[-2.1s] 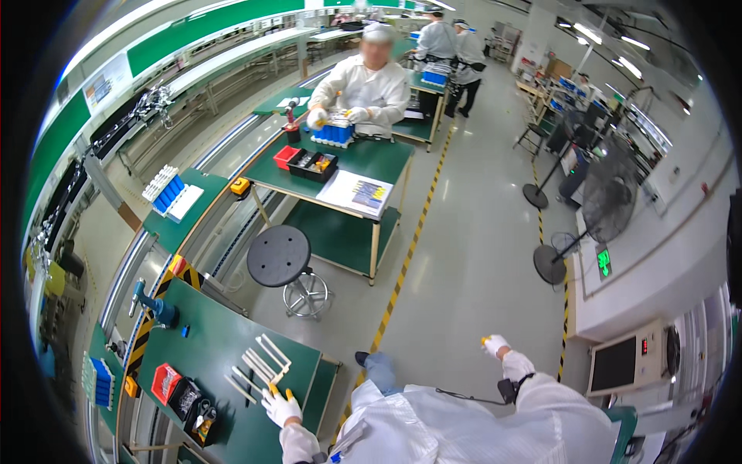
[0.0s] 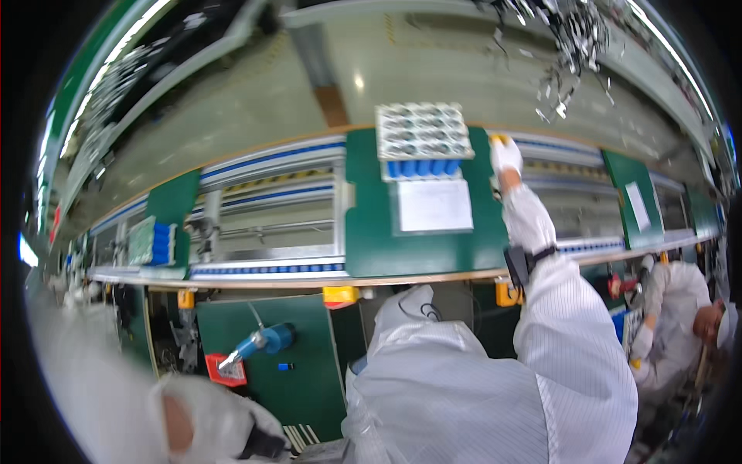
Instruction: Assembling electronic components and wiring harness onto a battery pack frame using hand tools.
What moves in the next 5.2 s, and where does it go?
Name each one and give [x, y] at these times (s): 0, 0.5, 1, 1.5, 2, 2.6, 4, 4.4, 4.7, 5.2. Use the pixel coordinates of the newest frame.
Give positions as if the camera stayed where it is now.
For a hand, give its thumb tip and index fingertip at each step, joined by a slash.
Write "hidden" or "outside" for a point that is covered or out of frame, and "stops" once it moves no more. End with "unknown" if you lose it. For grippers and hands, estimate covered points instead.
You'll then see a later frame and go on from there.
small blue stamp: [285, 367] [285, 367] [285, 367] [302, 364] [353, 334] [454, 264] [440, 215] stops
right hand: [490, 144]/[490, 143] [476, 210]/[473, 208] [362, 254]/[358, 255] [340, 331]/[337, 321] [369, 308]/[371, 295] [453, 276]/[463, 251] [435, 219]/[442, 217] stops

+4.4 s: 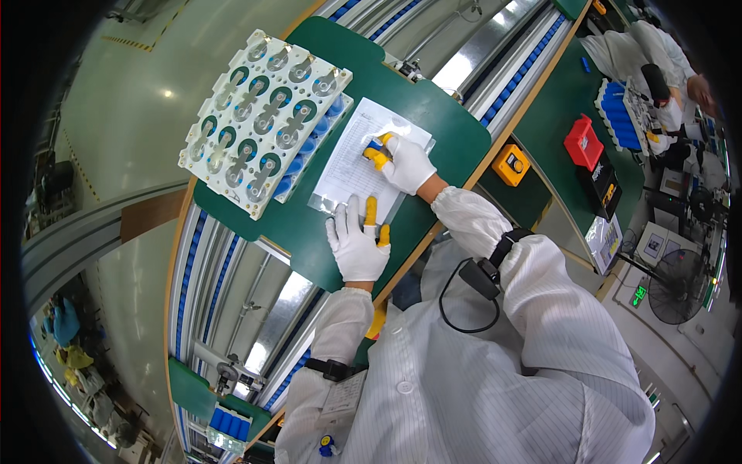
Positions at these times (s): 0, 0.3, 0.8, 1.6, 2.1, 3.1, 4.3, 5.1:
battery pack with blue cells and white frame: [267, 124] [267, 124] [267, 124] [267, 124] [267, 124] [267, 130] [431, 374] [445, 417]
small blue stamp: [376, 147] [376, 147] [375, 151] hidden hidden hidden [421, 413] [421, 413]
left hand: [382, 232]/[367, 203] [383, 231]/[367, 203] [382, 230]/[368, 204] [393, 238]/[379, 213] [383, 275]/[379, 276] [190, 154]/[189, 154] [461, 364]/[452, 358] [459, 400]/[458, 396]
right hand: [376, 159]/[381, 149] [375, 159]/[381, 149] [374, 162]/[379, 153] [396, 254]/[388, 238] [401, 260]/[396, 247] [282, 74]/[287, 69] [384, 360]/[386, 340] [400, 404]/[403, 397]

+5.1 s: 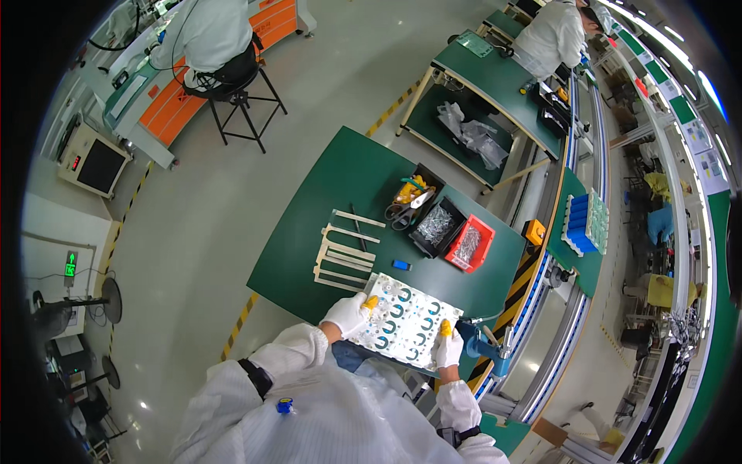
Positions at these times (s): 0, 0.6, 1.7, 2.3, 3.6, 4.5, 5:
battery pack with blue cells and white frame: [405, 322] [404, 320] [419, 333] stops
beige comb-shaped plastic frame: [345, 252] [338, 251] [398, 316] [401, 316] hidden hidden [426, 340]
black wiring harness: hidden hidden hidden hidden outside outside [524, 377]
left hand: [364, 304]/[360, 300] [314, 262]/[308, 257] [371, 352]/[374, 344] [384, 343]/[388, 324] [473, 414]/[484, 419] [489, 413]/[494, 414] [542, 349]/[542, 347]
right hand: [446, 321]/[441, 328] [439, 321]/[435, 326] [434, 357]/[438, 348] [432, 360]/[443, 355] outside outside [501, 401]/[517, 376]

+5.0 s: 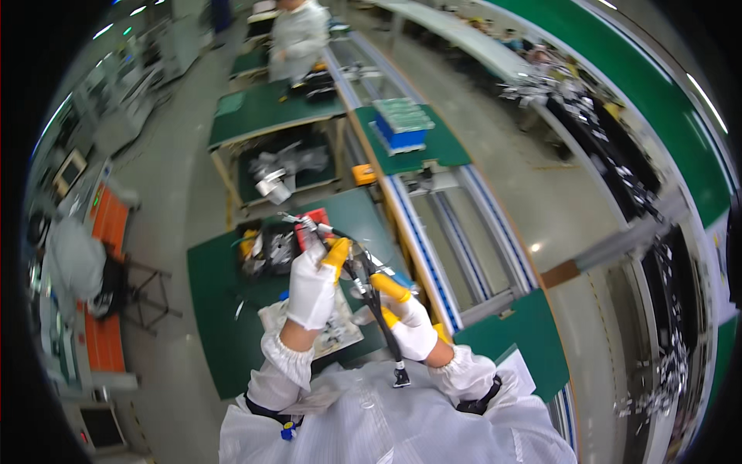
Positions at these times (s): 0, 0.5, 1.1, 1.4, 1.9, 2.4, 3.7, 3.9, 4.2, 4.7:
black wiring harness: [364, 278] [331, 283] [329, 315] [341, 312] [352, 314] [349, 326] [346, 320] stops
left hand: [337, 249]/[345, 246] [303, 287]/[311, 283] [293, 348]/[292, 337] [293, 341]/[302, 339] [313, 338]/[322, 345] [307, 344]/[313, 337] [300, 332]/[305, 325] [305, 329]/[306, 321] [312, 329]/[316, 323] [320, 334]/[318, 318]
right hand: [376, 312]/[366, 283] [329, 288]/[324, 287] [333, 317]/[329, 312] [343, 309]/[335, 303] [352, 313]/[346, 307] [351, 328]/[345, 322] [345, 315]/[339, 311] [347, 318]/[340, 314] [345, 319]/[341, 317] [341, 324]/[336, 323]

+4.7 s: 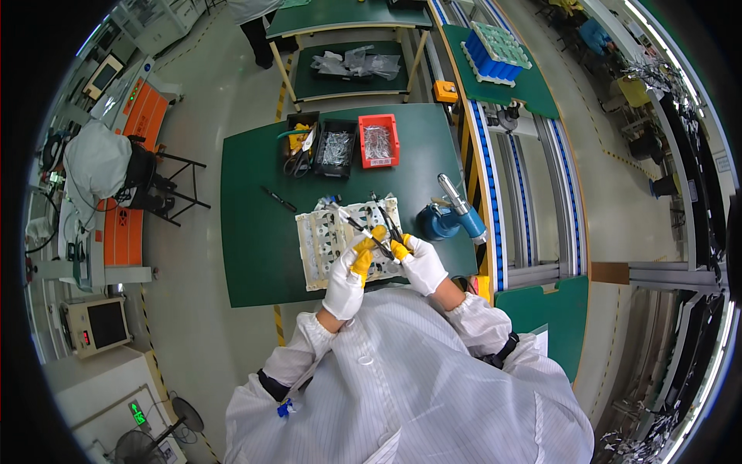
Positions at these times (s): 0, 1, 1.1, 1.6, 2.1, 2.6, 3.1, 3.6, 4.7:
black wiring harness: [394, 249] [391, 253] [390, 252] [394, 257] [385, 252] [387, 254] [412, 243] [408, 244] [389, 248]
left hand: [366, 258]/[368, 237] [375, 260]/[377, 240] [369, 257]/[369, 239] [351, 274]/[362, 268] [348, 266]/[351, 254] [351, 262]/[351, 253] [358, 254]/[362, 248] [354, 269]/[360, 259] [352, 261]/[365, 266]
right hand: [391, 248]/[385, 245] [396, 254]/[385, 250] [395, 255]/[386, 249] [394, 253]/[395, 241] [388, 261]/[386, 247] [392, 263]/[388, 252] [409, 237]/[403, 229] [411, 235]/[413, 226] [386, 272]/[387, 265]

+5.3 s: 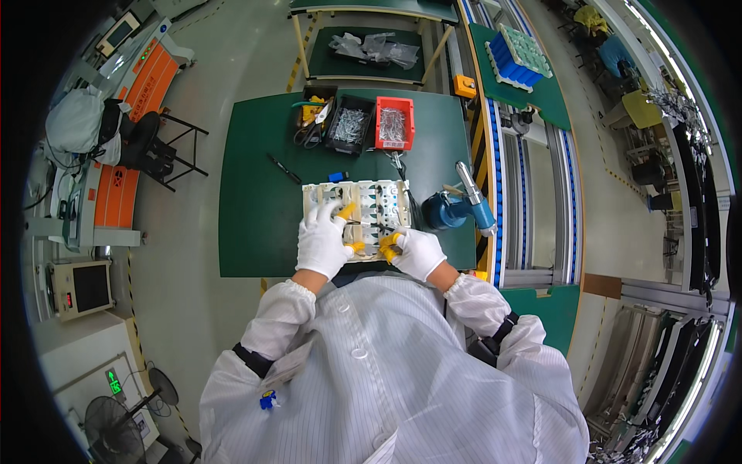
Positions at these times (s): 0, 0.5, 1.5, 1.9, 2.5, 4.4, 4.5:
small silver rivet: hidden hidden hidden hidden [355, 171] [372, 254] hidden
left hand: [348, 249]/[343, 223] [353, 251]/[346, 217] [364, 247]/[357, 219] [365, 243]/[360, 220] [362, 247]/[354, 213] [361, 249]/[358, 207] [361, 249]/[357, 207]
right hand: [391, 254]/[393, 244] [393, 256]/[396, 248] [348, 129]/[352, 124] [345, 135]/[353, 130] [356, 158]/[357, 150] [379, 263]/[388, 254] [391, 254]/[402, 250]

